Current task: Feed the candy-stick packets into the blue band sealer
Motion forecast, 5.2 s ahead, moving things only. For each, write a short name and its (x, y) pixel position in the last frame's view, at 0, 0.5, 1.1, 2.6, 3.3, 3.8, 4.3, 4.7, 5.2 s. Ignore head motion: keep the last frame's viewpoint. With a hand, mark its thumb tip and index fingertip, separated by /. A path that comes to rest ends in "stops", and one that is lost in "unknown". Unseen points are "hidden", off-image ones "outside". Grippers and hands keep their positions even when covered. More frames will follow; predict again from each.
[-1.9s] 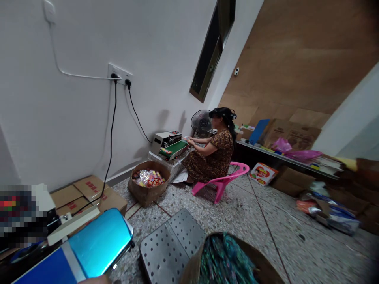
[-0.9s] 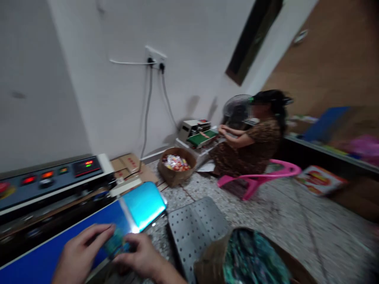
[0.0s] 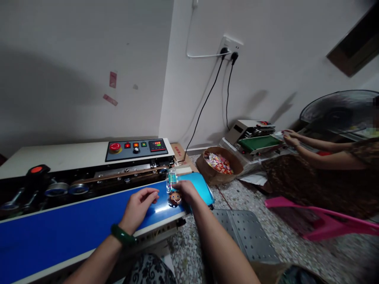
teal candy-stick packet: (173, 188) (141, 200) hidden hidden hidden hidden hidden hidden hidden
bunch of teal candy-stick packets: hidden hidden outside outside outside (267, 268) (192, 223) (171, 209) (153, 214)
left hand: (157, 192)/(159, 192) (179, 219)/(178, 219) outside unknown
right hand: (171, 185)/(175, 185) (217, 209)/(213, 202) outside outside outside outside/(252, 261) (194, 242)/(189, 210) (178, 226)/(176, 197) (171, 200)/(175, 199)

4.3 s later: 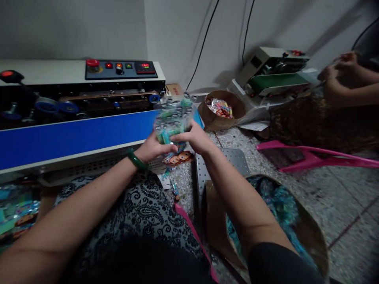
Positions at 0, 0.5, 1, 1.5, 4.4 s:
bunch of teal candy-stick packets: (175, 130) (154, 117) (136, 121) (126, 117) (92, 104)
teal candy-stick packet: hidden hidden hidden (157, 157) (186, 146)
left hand: (177, 146)/(176, 122) (162, 130)/(161, 118) (139, 123)/(142, 112) (129, 119)/(132, 115) (99, 110)/(105, 105)
right hand: (173, 137)/(173, 119) (156, 122)/(159, 104) (151, 104)/(157, 106) (146, 103)/(150, 103) (186, 143)/(184, 139)

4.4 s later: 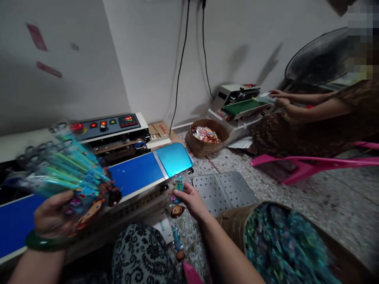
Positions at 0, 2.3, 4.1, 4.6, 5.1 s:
bunch of teal candy-stick packets: (71, 177) hidden (55, 186) (74, 188) (90, 182)
teal candy-stick packet: (178, 245) (185, 216) hidden hidden outside
right hand: (176, 191)/(174, 185) (182, 215)/(187, 218) unknown

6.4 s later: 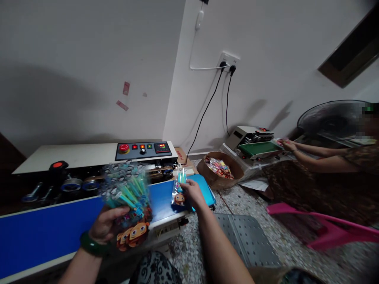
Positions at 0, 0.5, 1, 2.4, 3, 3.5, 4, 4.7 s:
bunch of teal candy-stick packets: (128, 204) (129, 201) (136, 195) (140, 201) (150, 201) (147, 196) (131, 196) (144, 196)
teal candy-stick packet: (179, 189) (156, 198) (156, 198) hidden hidden hidden hidden hidden
teal candy-stick packet: hidden hidden (156, 194) hidden (29, 220) hidden hidden hidden
left hand: (129, 207)/(132, 194) (131, 204)/(134, 192) (140, 198)/(140, 186) (139, 203)/(144, 193) (152, 205)/(156, 187) (148, 202)/(154, 191) (131, 202)/(136, 188) (145, 199)/(147, 184)
right hand: (180, 182)/(183, 182) (165, 181)/(167, 181) (153, 193)/(155, 190) (159, 185)/(161, 187) (165, 187)/(169, 185) (171, 181)/(167, 176) unknown

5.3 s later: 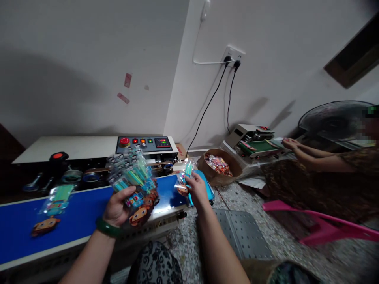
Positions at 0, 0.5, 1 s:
bunch of teal candy-stick packets: (133, 183) (148, 186) (154, 190)
teal candy-stick packet: (185, 178) (151, 188) (105, 202)
left hand: (137, 189)/(139, 182) (146, 191)/(149, 185) (150, 198)/(153, 193)
right hand: (186, 176)/(188, 173) (173, 177)/(175, 174) (163, 181)/(167, 177)

